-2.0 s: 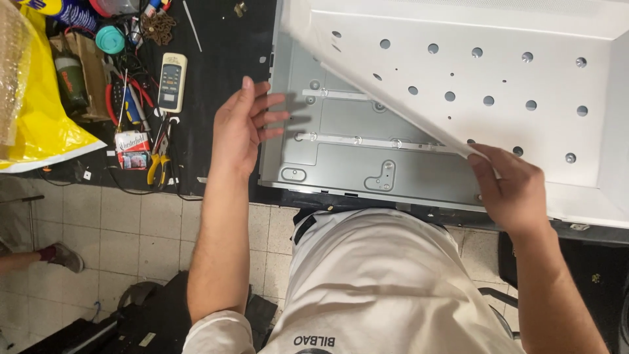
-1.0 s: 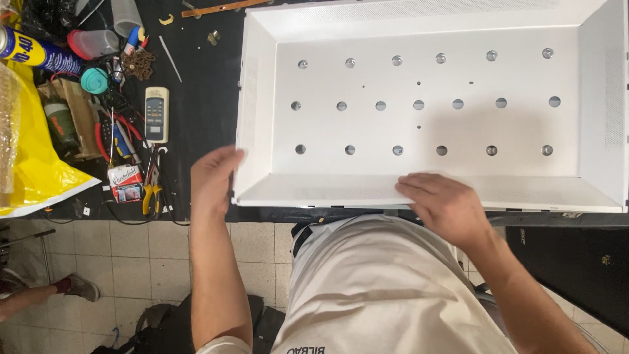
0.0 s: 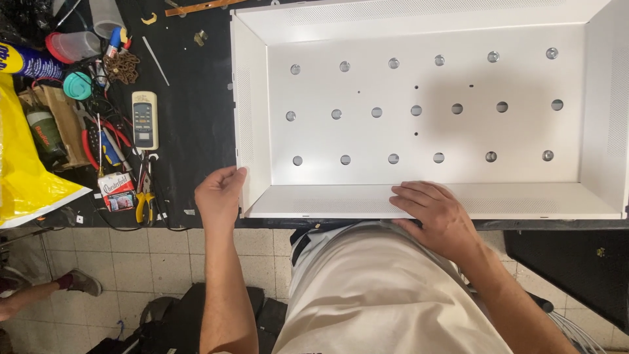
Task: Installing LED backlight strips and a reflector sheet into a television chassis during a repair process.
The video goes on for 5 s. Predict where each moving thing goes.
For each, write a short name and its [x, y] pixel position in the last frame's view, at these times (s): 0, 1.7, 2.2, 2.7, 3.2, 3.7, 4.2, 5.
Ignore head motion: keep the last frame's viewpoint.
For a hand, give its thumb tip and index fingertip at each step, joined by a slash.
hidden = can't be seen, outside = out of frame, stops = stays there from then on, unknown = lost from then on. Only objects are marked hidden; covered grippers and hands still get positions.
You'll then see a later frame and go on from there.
right hand: [393, 218]/[391, 201] [624, 145]/outside unknown

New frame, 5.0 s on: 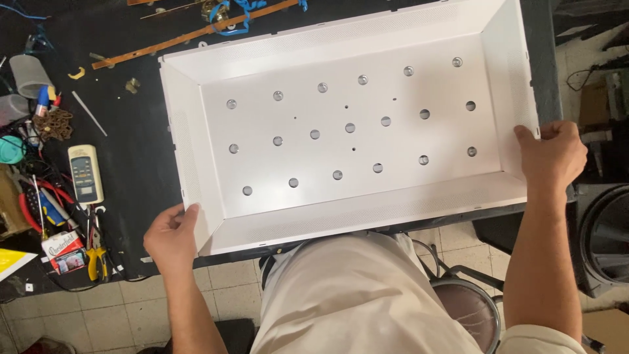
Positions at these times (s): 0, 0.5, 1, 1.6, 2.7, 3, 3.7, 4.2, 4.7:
white perforated reflector sheet: [350, 128] [350, 129] [349, 129] [348, 130] [350, 115] [349, 111] [337, 58] [353, 118] [350, 129]
left hand: [193, 207]/[185, 207] [194, 207]/[185, 208] [193, 208]/[185, 208] [191, 208]/[184, 208] [124, 158]/[125, 147] [106, 127]/[109, 118] [73, 107]/[71, 103] [155, 190]/[144, 172] [184, 203]/[173, 192]
right hand: [519, 129]/[541, 133] [521, 130]/[543, 134] [522, 130]/[542, 136] [532, 138]/[544, 143] unknown

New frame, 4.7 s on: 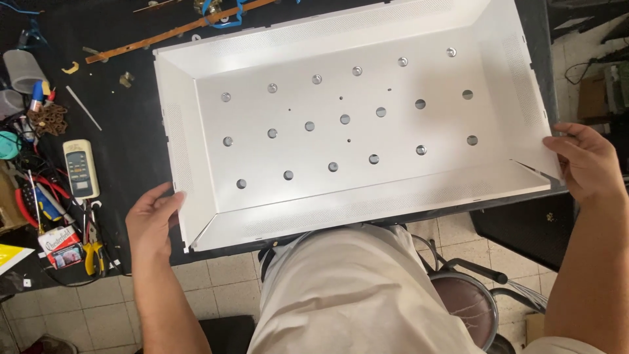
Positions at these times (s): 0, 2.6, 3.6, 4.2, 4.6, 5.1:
white perforated reflector sheet: [345, 119] [344, 119] [339, 119] [345, 118] [351, 115] [366, 115]
left hand: [180, 194]/[170, 184] [242, 159]/[236, 159] [348, 148]/[319, 149] [409, 136]/[382, 124] [464, 134]/[437, 113] [482, 236]/[462, 235]
right hand: [547, 137]/[553, 130] [533, 144]/[537, 146] [526, 149]/[529, 155] [530, 148]/[527, 150] [536, 146]/[530, 148] [581, 121]/[562, 139]

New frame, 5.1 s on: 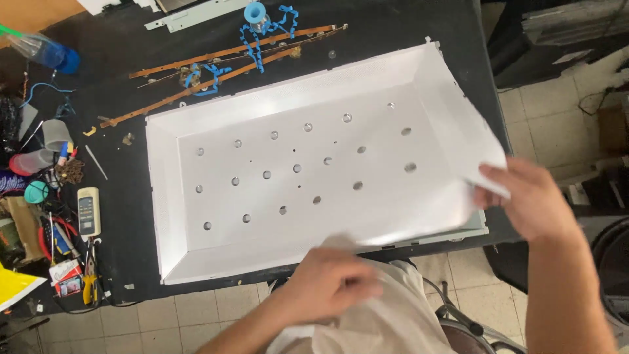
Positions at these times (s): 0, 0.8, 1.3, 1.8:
white perforated reflector sheet: [297, 168] [287, 135] hidden hidden
left hand: [381, 285]/[372, 283] [430, 187]/[406, 175] [371, 185]/[349, 195] [306, 186]/[300, 195]
right hand: [486, 174]/[477, 189] [454, 11]/[443, 8] unknown

